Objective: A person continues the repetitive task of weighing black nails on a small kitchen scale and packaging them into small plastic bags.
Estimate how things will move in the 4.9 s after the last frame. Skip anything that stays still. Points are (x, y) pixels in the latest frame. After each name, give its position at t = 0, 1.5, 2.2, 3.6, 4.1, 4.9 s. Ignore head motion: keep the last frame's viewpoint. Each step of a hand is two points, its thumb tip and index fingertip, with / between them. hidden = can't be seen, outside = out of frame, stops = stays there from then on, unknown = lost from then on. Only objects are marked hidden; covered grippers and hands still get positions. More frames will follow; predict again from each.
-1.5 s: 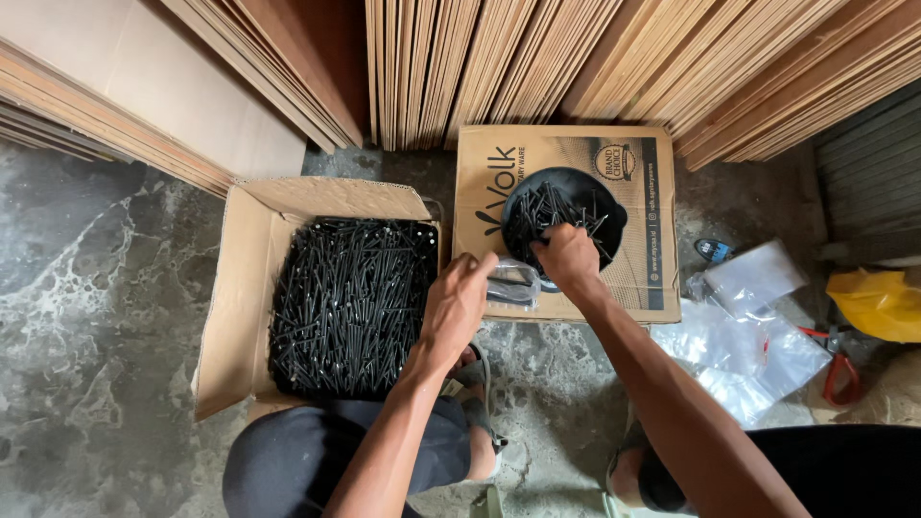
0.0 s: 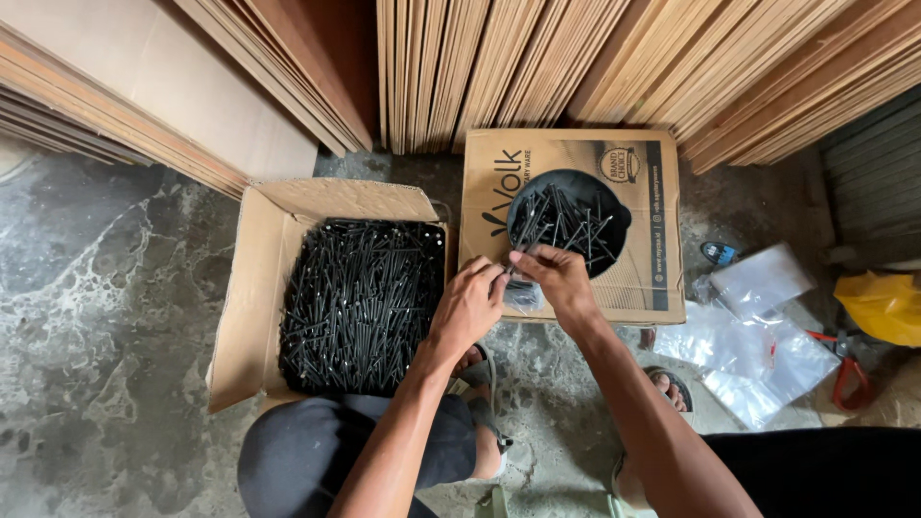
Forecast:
small bunch of black nails: hidden hidden hidden (585, 227) (569, 235) (587, 218)
left hand: (505, 277)/(505, 280) (484, 274)/(488, 260) (501, 295)/(496, 290) (489, 305)/(497, 298) (490, 297)/(499, 291) (512, 309)/(503, 282)
right hand: (507, 253)/(509, 259) (524, 288)/(529, 294) (543, 295)/(536, 293) (569, 236)/(575, 230) (557, 239)/(566, 233) (576, 224)/(579, 229)

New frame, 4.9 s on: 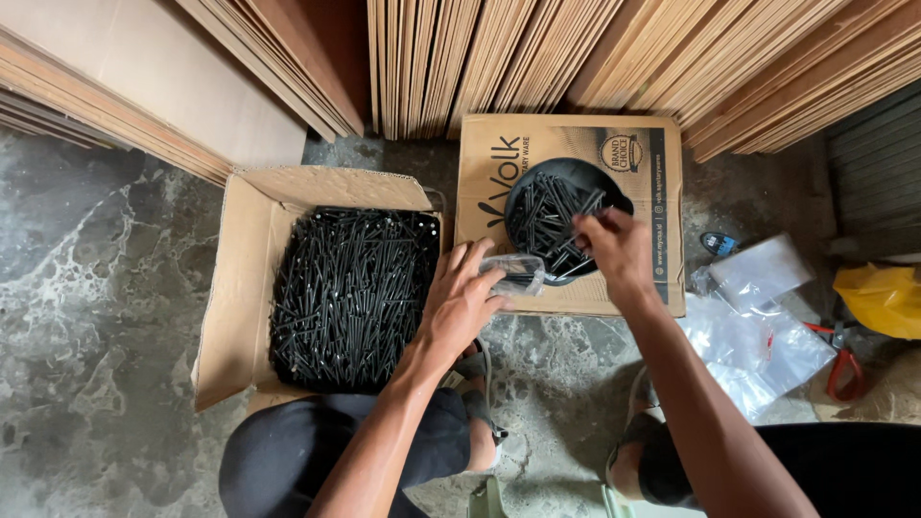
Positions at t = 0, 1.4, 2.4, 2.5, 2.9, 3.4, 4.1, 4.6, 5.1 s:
small bunch of black nails: (587, 210) (505, 267) hidden hidden hidden hidden hidden hidden hidden
small bunch of black nails: hidden hidden hidden hidden hidden hidden (604, 223) (607, 226) (608, 197)
left hand: (508, 305)/(499, 277) (487, 266)/(488, 265) (487, 261)/(481, 266) (491, 256)/(482, 263) (491, 242)/(489, 242) (516, 237)/(519, 236) (573, 210)/(579, 204) (575, 211)/(580, 212) (575, 186)/(568, 190)
right hand: (576, 216)/(579, 221) (514, 276)/(513, 268) (587, 237)/(592, 226) (569, 227)/(573, 222) (562, 227)/(578, 221) (571, 228)/(574, 235) (605, 248)/(607, 249) (607, 250)/(604, 250) (600, 228)/(597, 225)

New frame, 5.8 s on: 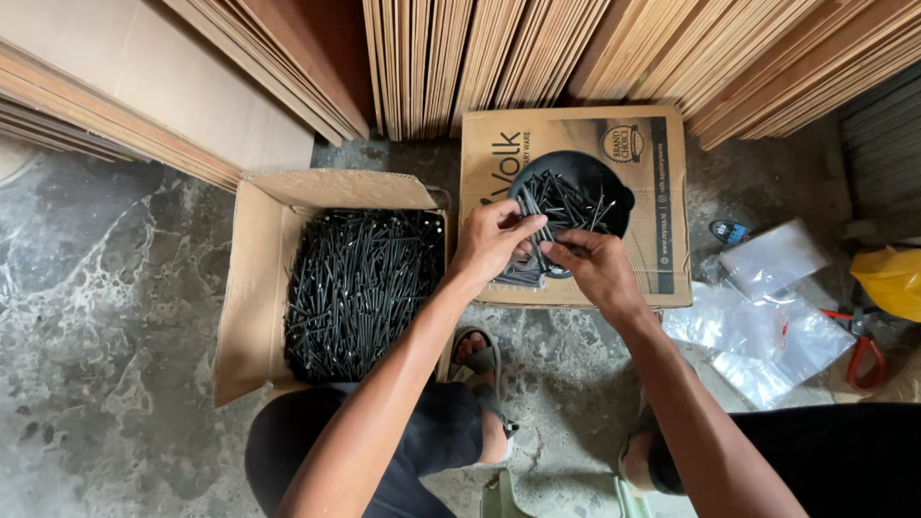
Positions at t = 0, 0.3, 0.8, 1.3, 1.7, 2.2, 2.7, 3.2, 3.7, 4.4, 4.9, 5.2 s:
small clear plastic bag of nails: (520, 269) (507, 258) (509, 257) (513, 268) (509, 276) (499, 271) (498, 270) (506, 266) (507, 264) (500, 264) stops
small bunch of black nails: (541, 230) (553, 213) (549, 220) (560, 222) (522, 254) hidden hidden hidden hidden hidden hidden hidden
small bunch of black nails: (524, 209) (467, 206) (484, 219) (487, 247) (489, 260) (476, 268) (467, 250) (470, 247) (462, 253) (463, 250) (461, 248) hidden
left hand: (544, 222)/(534, 227) (483, 216)/(481, 228) (492, 225)/(492, 222) (496, 243)/(493, 248) (489, 249)/(492, 253) (481, 256)/(483, 256) (476, 262)/(475, 269) (479, 258)/(478, 265) (471, 253)/(468, 259) (478, 252)/(479, 247) stops
right hand: (541, 244)/(546, 236) (544, 238)/(545, 240) (544, 251)/(540, 243) (551, 246)/(543, 244) (521, 266)/(526, 260) (517, 278)/(512, 273) (529, 278)/(527, 283) (526, 266)/(521, 261) (467, 299)/(470, 305) (503, 259)/(511, 256) (529, 270)/(532, 281) (528, 262)/(531, 280)

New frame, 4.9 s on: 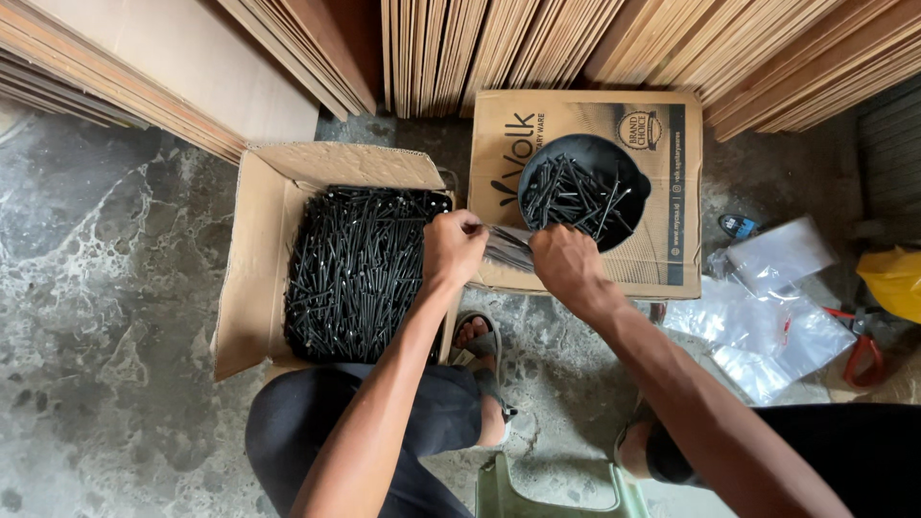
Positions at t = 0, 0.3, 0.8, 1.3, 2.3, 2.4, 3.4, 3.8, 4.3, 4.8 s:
left hand: (487, 232)/(488, 227) (487, 236)/(491, 231) (483, 239)/(483, 218) (468, 249)/(480, 247) (469, 257)/(484, 244) (470, 257)/(483, 243) (475, 258)/(487, 248) (476, 258)/(488, 246) (472, 253)/(482, 254) (472, 257)/(482, 254)
right hand: (540, 255)/(544, 266) (540, 247)/(542, 265) (533, 255)/(534, 267) (532, 254)/(536, 263) (583, 247)/(580, 242) (602, 215)/(606, 209) (579, 216)/(582, 213) (547, 234)/(564, 231) (584, 218)/(578, 217) (586, 200)/(582, 197)

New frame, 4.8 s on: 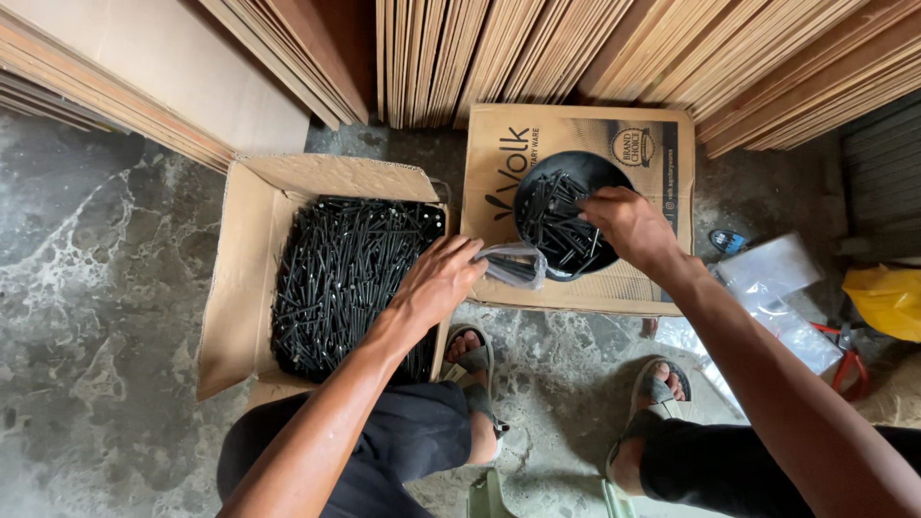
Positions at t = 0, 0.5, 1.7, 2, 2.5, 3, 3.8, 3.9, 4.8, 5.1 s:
small bunch of black nails: hidden (588, 210) hidden hidden (593, 207) (555, 212) (518, 239) (511, 243) hidden hidden
left hand: (468, 273)/(477, 270) (467, 271)/(477, 265) (470, 268)/(478, 267) (474, 267)/(479, 268) (469, 269)/(477, 268) (467, 265)/(479, 264) (488, 265)/(484, 263) (484, 264)/(484, 263) (480, 276)/(480, 259) (472, 263)/(477, 260)
right hand: (583, 216)/(579, 213) (584, 226)/(579, 192) (570, 218)/(565, 215) (565, 226)/(558, 221) (592, 217)/(594, 210) (544, 227)/(546, 220) (509, 255)/(517, 238) (518, 253)/(522, 240) (560, 266)/(551, 268) (502, 258)/(503, 243)

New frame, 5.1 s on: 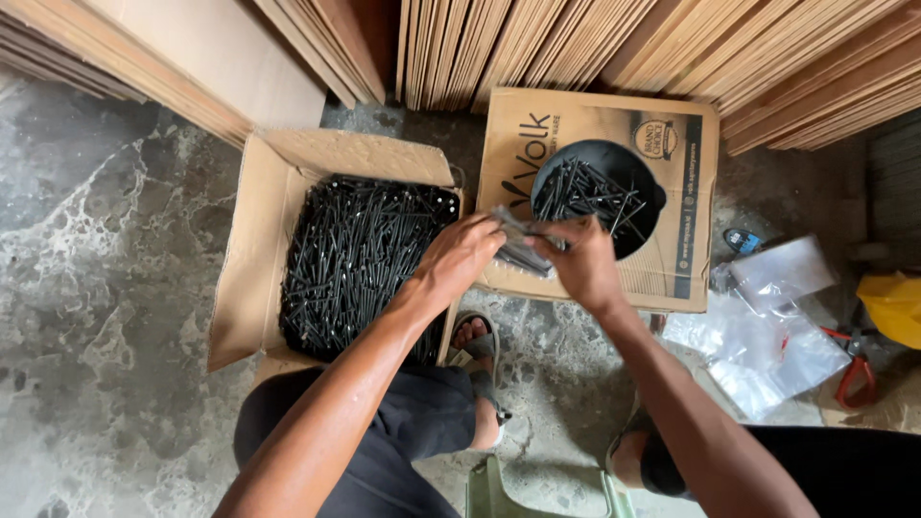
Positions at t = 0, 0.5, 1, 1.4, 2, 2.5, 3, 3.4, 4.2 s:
small bunch of black nails: hidden hidden hidden hidden hidden hidden (625, 218) (592, 204) (595, 207)
left hand: (490, 251)/(495, 248) (489, 245)/(491, 248) (477, 241)/(478, 250) (469, 237)/(468, 250) (497, 243)/(495, 246) (485, 248)/(501, 251) (482, 244)/(502, 250) (483, 251)/(499, 250) (493, 253)/(498, 253)
right hand: (522, 247)/(523, 232) (542, 266)/(545, 255) (549, 268)/(562, 278) (541, 270)/(540, 269) (556, 250)/(538, 246) (617, 212)/(618, 204) (609, 222)/(618, 226) (574, 208)/(587, 221) (589, 218)/(595, 218)

